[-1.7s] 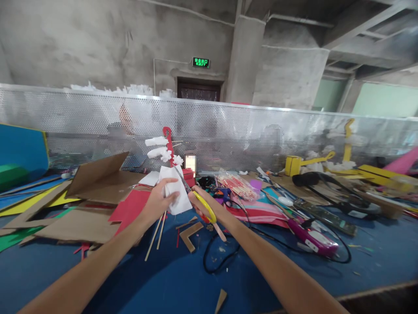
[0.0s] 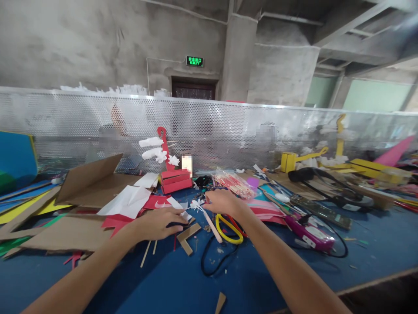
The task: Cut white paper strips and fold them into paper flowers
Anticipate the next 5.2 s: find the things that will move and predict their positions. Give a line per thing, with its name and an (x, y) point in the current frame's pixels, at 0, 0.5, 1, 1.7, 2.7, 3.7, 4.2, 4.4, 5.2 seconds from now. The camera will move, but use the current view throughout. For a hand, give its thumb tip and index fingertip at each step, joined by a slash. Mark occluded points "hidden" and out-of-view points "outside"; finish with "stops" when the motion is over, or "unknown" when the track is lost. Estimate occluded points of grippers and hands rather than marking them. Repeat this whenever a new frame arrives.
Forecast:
white paper strip: (180, 208) (179, 200) (180, 197) (183, 198) (180, 202) stops
left hand: (181, 228)/(190, 226) (173, 204)/(182, 197) (172, 197)/(180, 191) (182, 201)/(178, 207) (181, 201)/(179, 204) (180, 201)/(178, 200) (182, 201)/(180, 203) stops
right hand: (205, 206)/(209, 202) (199, 202)/(202, 199) (184, 203)/(183, 190) (183, 197)/(185, 199) (181, 201)/(182, 202) (183, 203)/(182, 205) stops

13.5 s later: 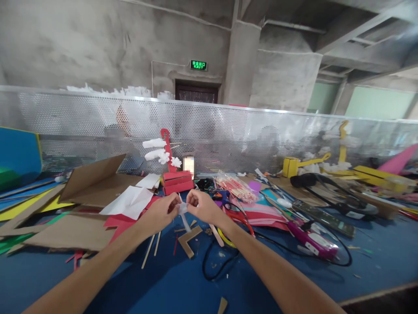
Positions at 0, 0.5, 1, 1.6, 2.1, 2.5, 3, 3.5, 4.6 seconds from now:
white paper strip: (183, 210) (194, 201) (205, 189) (183, 209) (180, 205) (179, 210) (188, 202) (185, 207) (186, 207)
thin white paper strip: hidden (172, 207) (175, 210) (173, 227) stops
left hand: (179, 207)/(180, 207) (157, 200)/(159, 198) (177, 208)/(176, 213) (179, 206)/(178, 205) (174, 202)/(174, 205) (180, 211)/(180, 212) (189, 206)/(185, 208) (187, 207)/(183, 212) (186, 206)/(182, 211)
right hand: (189, 209)/(189, 205) (205, 197)/(203, 193) (205, 186)/(205, 186) (185, 210)/(186, 208) (185, 207)/(185, 207) (181, 211)/(182, 210) (191, 204)/(190, 200) (188, 208)/(187, 206) (189, 207)/(187, 208)

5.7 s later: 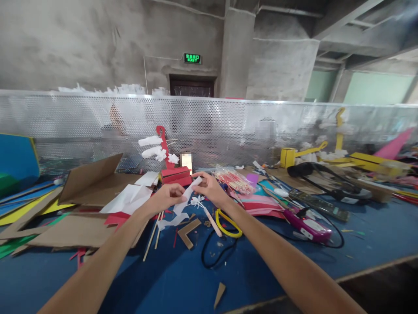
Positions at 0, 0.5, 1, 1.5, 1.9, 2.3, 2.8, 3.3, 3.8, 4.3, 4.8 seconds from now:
white paper strip: (187, 194) (188, 195) (189, 194) (190, 194) (190, 194) (189, 194) (189, 195) (184, 202) (184, 193) stops
right hand: (193, 189)/(192, 178) (191, 193)/(189, 181) (191, 193)/(190, 181) (192, 193)/(189, 181) (192, 193)/(189, 181) (192, 193)/(189, 181) (190, 192)/(192, 181) (186, 194)/(185, 197) (187, 193)/(187, 190) (188, 192)/(190, 189) (189, 195)/(188, 196)

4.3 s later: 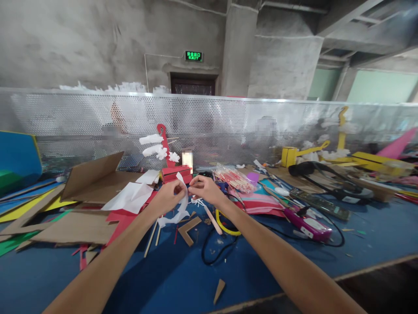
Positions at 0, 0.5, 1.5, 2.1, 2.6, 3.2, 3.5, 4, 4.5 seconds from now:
white paper strip: (185, 191) (187, 189) (189, 187) (186, 194) (187, 194) (186, 188) (183, 190) (184, 191) (180, 183)
left hand: (185, 192)/(186, 194) (186, 192)/(185, 193) (188, 193)/(185, 194) (186, 193)/(187, 194) (187, 193)/(188, 196) (187, 192)/(184, 194) (186, 193)/(186, 192) (184, 193)/(185, 194) (167, 180)/(166, 181)
right hand: (188, 190)/(191, 187) (190, 193)/(189, 194) (187, 195)/(188, 196) (185, 196)/(188, 196) (188, 192)/(190, 195) (188, 193)/(191, 195) (190, 193)/(191, 192) (191, 192)/(192, 194) (195, 188)/(196, 190)

